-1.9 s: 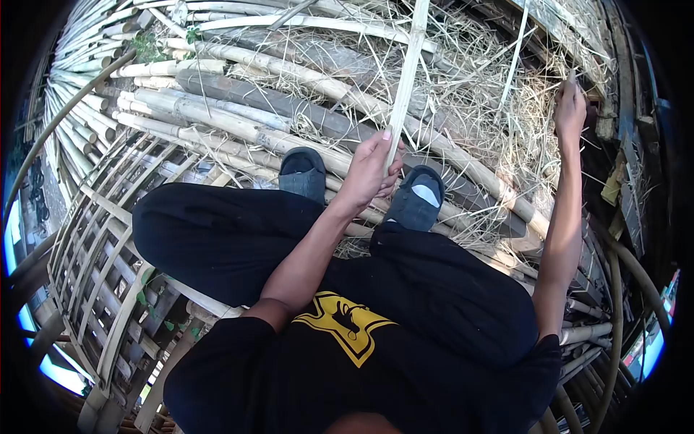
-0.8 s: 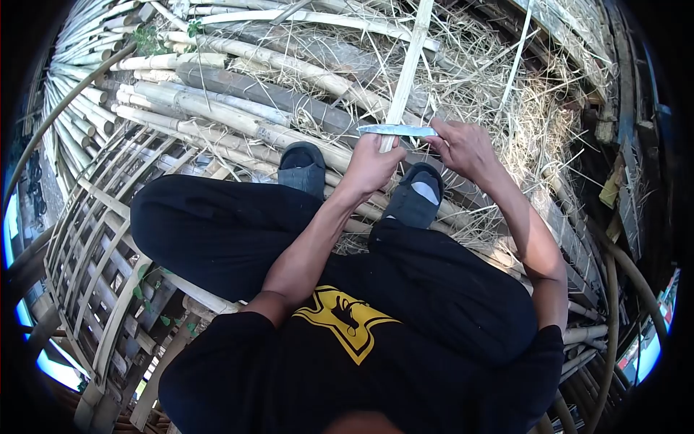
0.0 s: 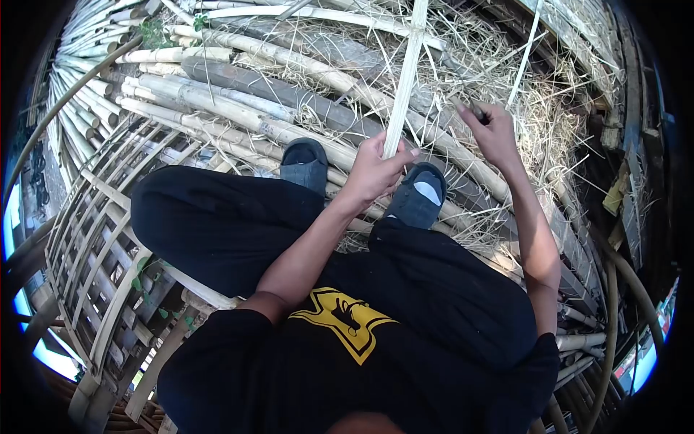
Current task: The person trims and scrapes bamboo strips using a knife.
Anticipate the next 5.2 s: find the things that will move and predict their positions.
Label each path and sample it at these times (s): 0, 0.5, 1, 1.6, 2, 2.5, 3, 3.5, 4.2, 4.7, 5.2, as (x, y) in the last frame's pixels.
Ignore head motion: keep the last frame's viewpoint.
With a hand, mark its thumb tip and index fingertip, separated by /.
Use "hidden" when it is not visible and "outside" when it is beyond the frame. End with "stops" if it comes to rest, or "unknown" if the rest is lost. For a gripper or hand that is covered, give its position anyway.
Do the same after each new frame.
flat bamboo strip: (412, 56) (421, 67) (445, 82) (453, 88) (453, 92) (464, 92) (418, 111) (425, 41) (441, 44) (499, 38) (462, 42)
knife with black handle: (475, 111) (421, 136) (473, 88) (458, 93) (459, 95) (476, 84) (458, 99) (441, 105) (450, 100) (466, 90) (443, 110)
left hand: (418, 150)/(401, 152) (418, 164)/(402, 161) (421, 181)/(411, 171) (421, 189)/(413, 178) (424, 193)/(417, 181) (434, 189)/(426, 172) (352, 100)/(415, 102) (434, 26)/(432, 29) (461, 9)/outside unknown
right hand: (458, 107)/(479, 130) (430, 145)/(434, 147) (477, 94)/(480, 96) (465, 103)/(467, 104) (468, 96)/(470, 99) (485, 82)/(488, 83) (460, 109)/(468, 114) (443, 120)/(447, 112) (458, 115)/(460, 104) (471, 117)/(475, 114) (444, 126)/(451, 126)

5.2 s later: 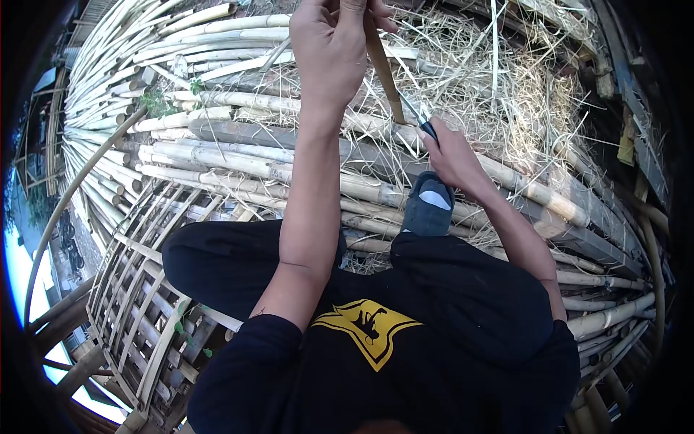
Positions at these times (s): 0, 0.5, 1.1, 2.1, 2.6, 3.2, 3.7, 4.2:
flat bamboo strip: (378, 56) (422, 47) (418, 36) (441, 52) (415, 79) (428, 102) (425, 89) (420, 116)
knife with black handle: (420, 117) (435, 105) (445, 92) (435, 113) (431, 135) (427, 119) (420, 113) (441, 128)
right hand: (424, 132)/(432, 130) (440, 125)/(447, 124) (446, 117)/(455, 123) (438, 134)/(447, 133) (421, 137)/(433, 153) (429, 128)/(435, 137) (421, 124)/(428, 131) (454, 138)/(458, 141)

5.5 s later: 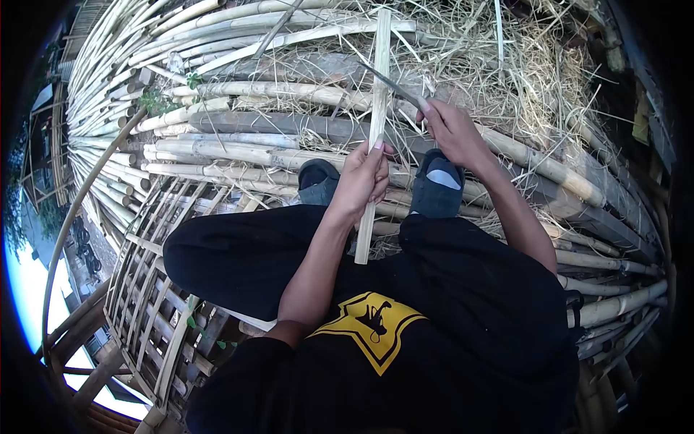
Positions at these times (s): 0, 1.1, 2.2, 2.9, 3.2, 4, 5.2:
flat bamboo strip: (376, 130) (388, 135) (386, 116) (383, 117) (380, 117) (385, 124) (389, 114)
knife with black handle: (408, 97) (413, 102) (400, 125) (398, 124) (411, 114) (422, 99) (432, 83)
left hand: (379, 141)/(392, 152) (400, 147)/(401, 151) (387, 148)/(391, 157) (385, 150)/(390, 157) (384, 148)/(390, 157) (386, 147)/(392, 159) (391, 144)/(397, 156)
right hand: (423, 105)/(424, 118) (421, 107)/(440, 104) (411, 131)/(424, 130) (427, 140)/(419, 122) (431, 133)/(438, 128) (440, 106)/(450, 102) (443, 98)/(452, 96)

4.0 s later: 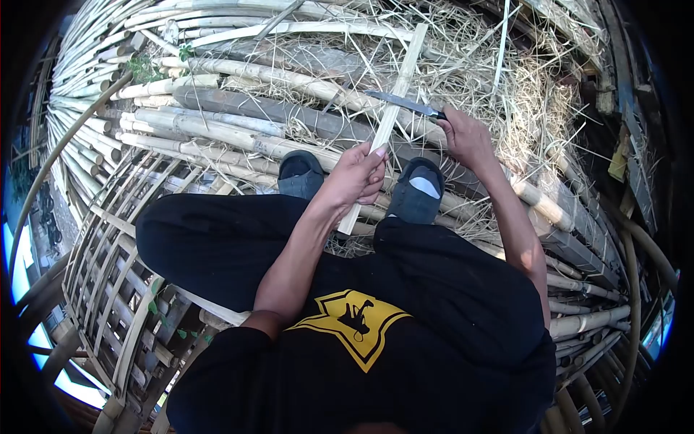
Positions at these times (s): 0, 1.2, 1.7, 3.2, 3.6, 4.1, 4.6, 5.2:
flat bamboo strip: (386, 126) (394, 117) (388, 129) (390, 128) (390, 116) (385, 122) (389, 123) (402, 129)
knife with black handle: (421, 109) (433, 95) (421, 97) (434, 95) (424, 81) (396, 131) (429, 91) (435, 95)
left hand: (384, 148)/(387, 160) (391, 146)/(395, 158) (385, 154)/(389, 166) (384, 155)/(393, 162) (389, 143)/(397, 151) (384, 149)/(392, 158) (386, 149)/(395, 157) (390, 160)/(399, 171)
right hand: (437, 118)/(446, 116) (441, 111)/(448, 110) (436, 112)/(446, 115) (447, 102)/(458, 104) (432, 104)/(444, 106) (424, 122)/(436, 121) (444, 110)/(449, 118) (438, 103)/(445, 122)

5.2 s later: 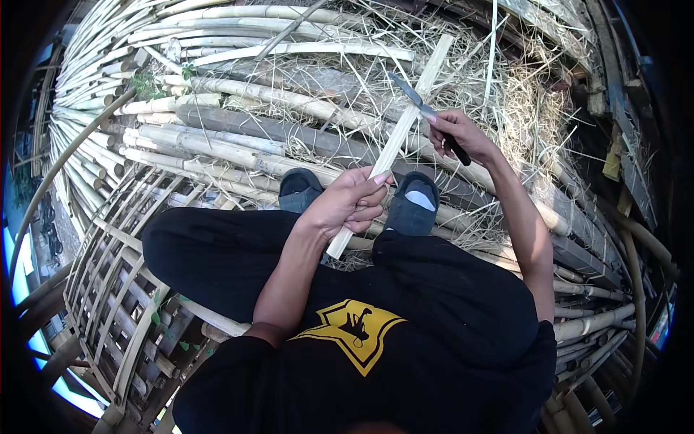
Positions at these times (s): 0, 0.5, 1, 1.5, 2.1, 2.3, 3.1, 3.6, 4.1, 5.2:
flat bamboo strip: (394, 144) (396, 148) (394, 145) (395, 144) (389, 142) (391, 143) (396, 137) (369, 141) (396, 140) (397, 139)
knife with black handle: (425, 111) (429, 114) (429, 124) (430, 108) (434, 112) (426, 108) (432, 98) (486, 63) (428, 102) (435, 98)
left hand: (383, 174)/(391, 184) (390, 176)/(396, 187) (388, 173)/(394, 183) (392, 172)/(398, 182) (386, 172)/(392, 181) (389, 173)/(393, 184) (395, 166)/(398, 178) (371, 171)/(374, 180) (390, 175)/(392, 186) (393, 172)/(391, 190)
right hand: (428, 118)/(436, 136) (432, 124)/(439, 132) (419, 133)/(439, 144) (434, 119)/(440, 125) (428, 121)/(444, 132) (425, 122)/(438, 130) (440, 109)/(438, 111) (484, 72)/(486, 79) (439, 110)/(440, 112) (448, 105)/(444, 101)

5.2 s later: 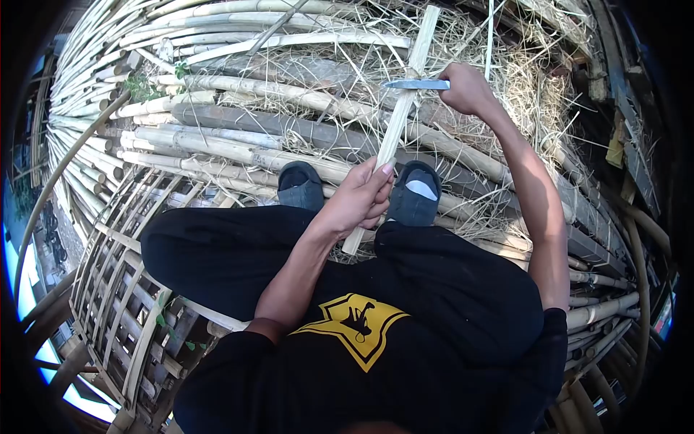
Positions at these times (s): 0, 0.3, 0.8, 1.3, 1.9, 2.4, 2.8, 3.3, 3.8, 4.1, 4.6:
flat bamboo strip: (395, 128) (386, 121) (368, 142) (360, 137) (367, 140) (372, 138) (368, 153) (369, 154) (372, 151) (372, 159) (373, 158)
knife with black handle: (433, 85) (423, 71) (443, 85) (454, 79) (396, 108) (400, 113) (442, 88) (399, 121) (394, 125) (403, 122) (467, 88)
left hand: (392, 163)/(390, 182) (387, 153)/(388, 172) (368, 176)/(370, 193) (362, 176)/(364, 190) (365, 180)/(367, 192) (370, 180)/(373, 193) (368, 188)/(371, 199) (369, 182)/(371, 194) (370, 183)/(372, 194) (371, 187)/(372, 199) (371, 193)/(372, 204)
right hand: (447, 91)/(443, 87) (440, 63)/(443, 65) (436, 96)/(446, 103) (452, 89)/(461, 102) (404, 118)/(418, 120) (409, 124)/(422, 123) (446, 99)/(455, 110) (413, 129)/(425, 130) (405, 139)/(418, 137) (411, 131)/(422, 129) (471, 99)/(473, 108)

